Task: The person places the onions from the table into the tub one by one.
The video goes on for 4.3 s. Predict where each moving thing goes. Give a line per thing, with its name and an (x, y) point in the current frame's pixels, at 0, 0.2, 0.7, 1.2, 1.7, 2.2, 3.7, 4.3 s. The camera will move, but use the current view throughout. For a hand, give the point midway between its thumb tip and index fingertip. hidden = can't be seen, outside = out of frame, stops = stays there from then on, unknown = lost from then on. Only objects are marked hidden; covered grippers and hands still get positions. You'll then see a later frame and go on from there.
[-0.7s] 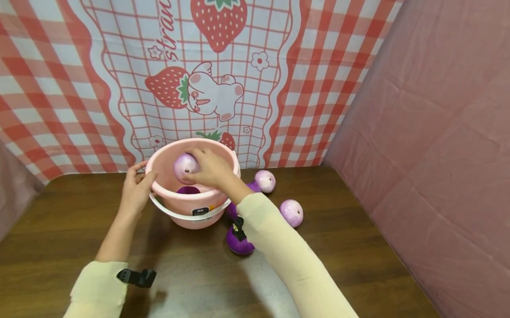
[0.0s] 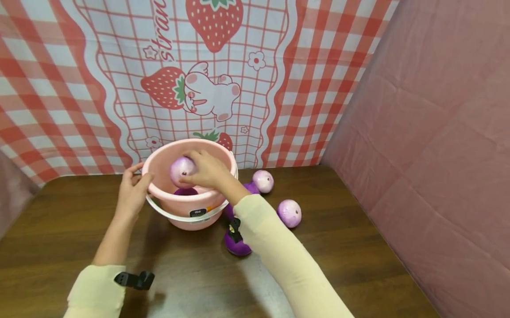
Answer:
purple and white onion: (183, 172) (188, 179) (208, 190) stops
right hand: (187, 166) (189, 165) (192, 158) (196, 152) (204, 149) (218, 146) (270, 164) (280, 181)

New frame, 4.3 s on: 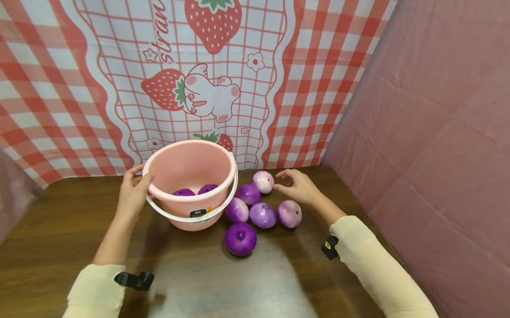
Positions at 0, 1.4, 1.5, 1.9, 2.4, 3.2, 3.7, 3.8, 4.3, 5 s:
purple and white onion: (289, 214) (289, 214) (289, 214) (289, 214) (292, 210) (291, 199) (288, 193) (287, 191) (284, 181) (279, 173)
right hand: (279, 181) (291, 208) (290, 207) (290, 208) (292, 204) (292, 192) (290, 185) (289, 183) (286, 174) (281, 165)

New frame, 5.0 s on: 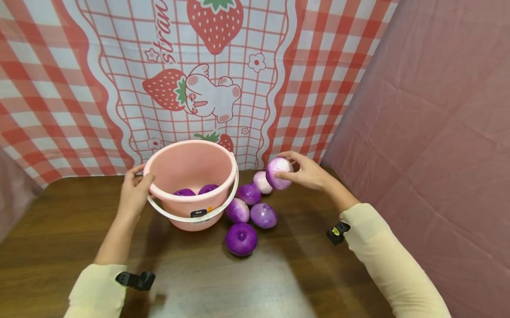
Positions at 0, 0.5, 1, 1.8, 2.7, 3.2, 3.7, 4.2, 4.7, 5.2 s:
purple and white onion: (280, 173) (274, 169) (267, 165) (261, 160) (250, 155) (247, 155) (242, 155) (236, 156) (229, 157) (221, 158)
right hand: (281, 166) (275, 161) (269, 157) (262, 152) (252, 146) (250, 146) (246, 146) (239, 147) (232, 147) (225, 148)

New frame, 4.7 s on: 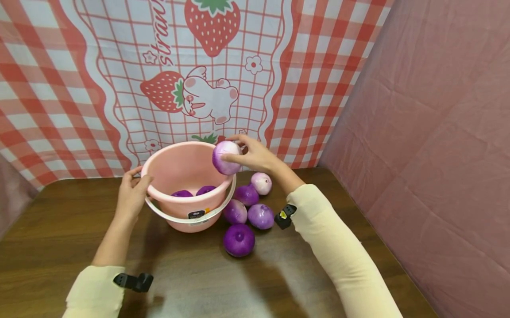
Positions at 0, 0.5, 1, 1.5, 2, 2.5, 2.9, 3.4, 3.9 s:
purple and white onion: (227, 158) (219, 159) (212, 162) (204, 164) (201, 165) (198, 167) (196, 168) (194, 170) (190, 171)
right hand: (230, 149) (222, 149) (215, 152) (207, 155) (204, 157) (201, 160) (199, 161) (196, 164) (190, 167)

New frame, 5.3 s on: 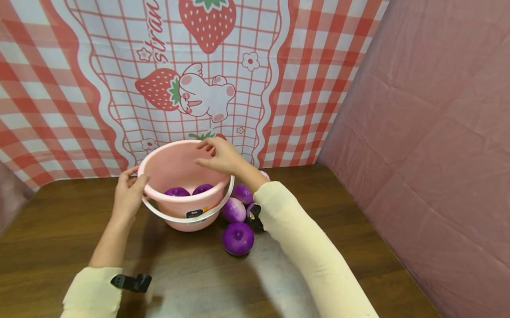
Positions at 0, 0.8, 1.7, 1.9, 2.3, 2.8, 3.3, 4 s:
right hand: (202, 155) (225, 151) (244, 155) (248, 157) (254, 162) (261, 169) (266, 173) (266, 178)

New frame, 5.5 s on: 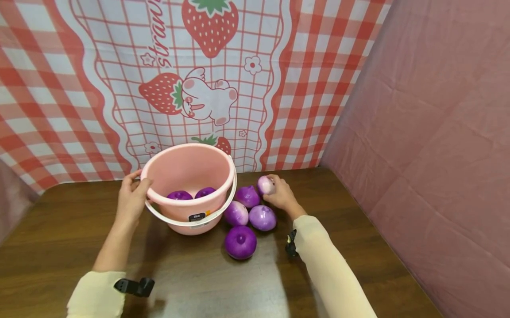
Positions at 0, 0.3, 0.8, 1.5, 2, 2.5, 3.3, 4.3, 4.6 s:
small pale purple onion: (267, 185) (269, 184) (271, 183) (276, 181) (279, 179) (282, 177) (283, 172) (285, 165) (283, 163)
right hand: (270, 186) (273, 185) (276, 183) (281, 182) (284, 180) (286, 178) (288, 172) (289, 166) (289, 164)

